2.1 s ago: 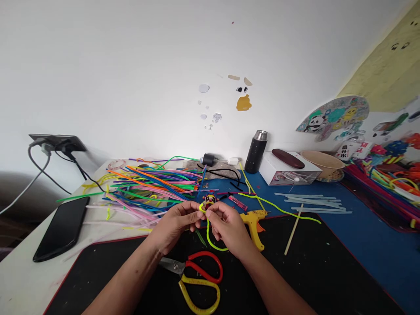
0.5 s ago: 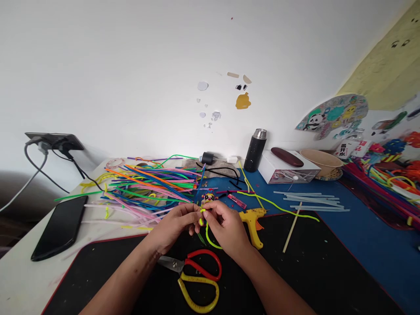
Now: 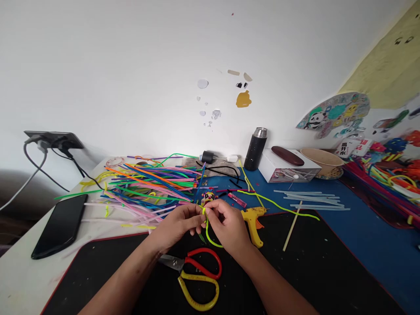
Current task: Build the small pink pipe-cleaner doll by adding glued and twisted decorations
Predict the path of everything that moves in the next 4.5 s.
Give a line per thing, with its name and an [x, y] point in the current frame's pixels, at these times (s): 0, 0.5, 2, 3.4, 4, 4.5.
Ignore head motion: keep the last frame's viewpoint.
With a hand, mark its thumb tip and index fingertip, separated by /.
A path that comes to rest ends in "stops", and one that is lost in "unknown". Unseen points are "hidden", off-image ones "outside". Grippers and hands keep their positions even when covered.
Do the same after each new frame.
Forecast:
left hand: [210, 217]/[205, 222] [204, 210]/[201, 213] [200, 210]/[198, 216] [202, 209]/[200, 214] [204, 208]/[198, 214] [203, 208]/[196, 213]

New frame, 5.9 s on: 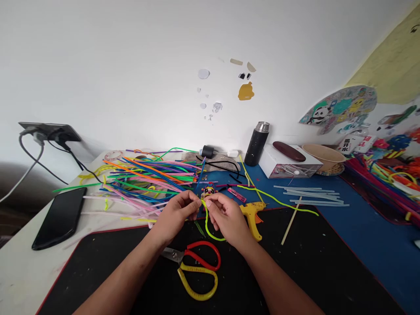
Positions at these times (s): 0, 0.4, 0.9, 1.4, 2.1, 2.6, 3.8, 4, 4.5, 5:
right hand: [205, 201]/[202, 204] [204, 203]/[206, 208] [204, 202]/[205, 207] [202, 204]/[203, 207] [201, 209]/[203, 213] [201, 207]/[203, 209] [201, 208]/[202, 209] [200, 207]/[202, 211] [199, 207]/[202, 212] [203, 203]/[204, 208]

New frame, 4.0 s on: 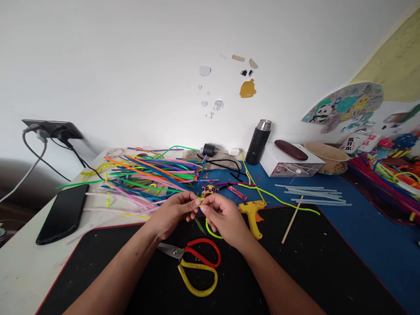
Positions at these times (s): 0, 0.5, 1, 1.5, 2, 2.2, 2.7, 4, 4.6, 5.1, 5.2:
right hand: [201, 205]/[202, 208] [200, 205]/[202, 210] [204, 201]/[205, 206] stops

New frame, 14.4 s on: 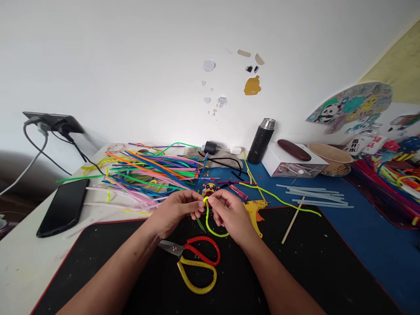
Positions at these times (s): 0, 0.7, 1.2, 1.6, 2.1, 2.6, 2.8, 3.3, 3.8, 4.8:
short neon yellow pipe cleaner piece: [205, 199] [205, 198] [205, 195] [205, 196] [206, 197] [211, 192] [234, 185] [259, 176] stops
long wavy neon yellow pipe cleaner: [280, 200] [280, 200] [280, 200] [280, 200] [280, 200] [280, 200] [280, 200] [280, 200] [271, 192] [203, 165]
left hand: [208, 205]/[205, 204] [206, 202]/[204, 202] [205, 199]/[200, 202] [206, 200]/[201, 204] [207, 201]/[198, 207] [198, 188]/[201, 192] [197, 188]/[199, 194] [194, 186]/[199, 191] [194, 185]/[197, 190] [194, 188]/[192, 197]
right hand: [208, 196]/[210, 203] [207, 197]/[209, 204] [211, 193]/[210, 201] [208, 196]/[209, 203] [208, 195]/[208, 202] [214, 191]/[215, 197] [237, 184]/[238, 190] [265, 179]/[263, 182] [270, 192]/[268, 192] [200, 241]/[203, 230]

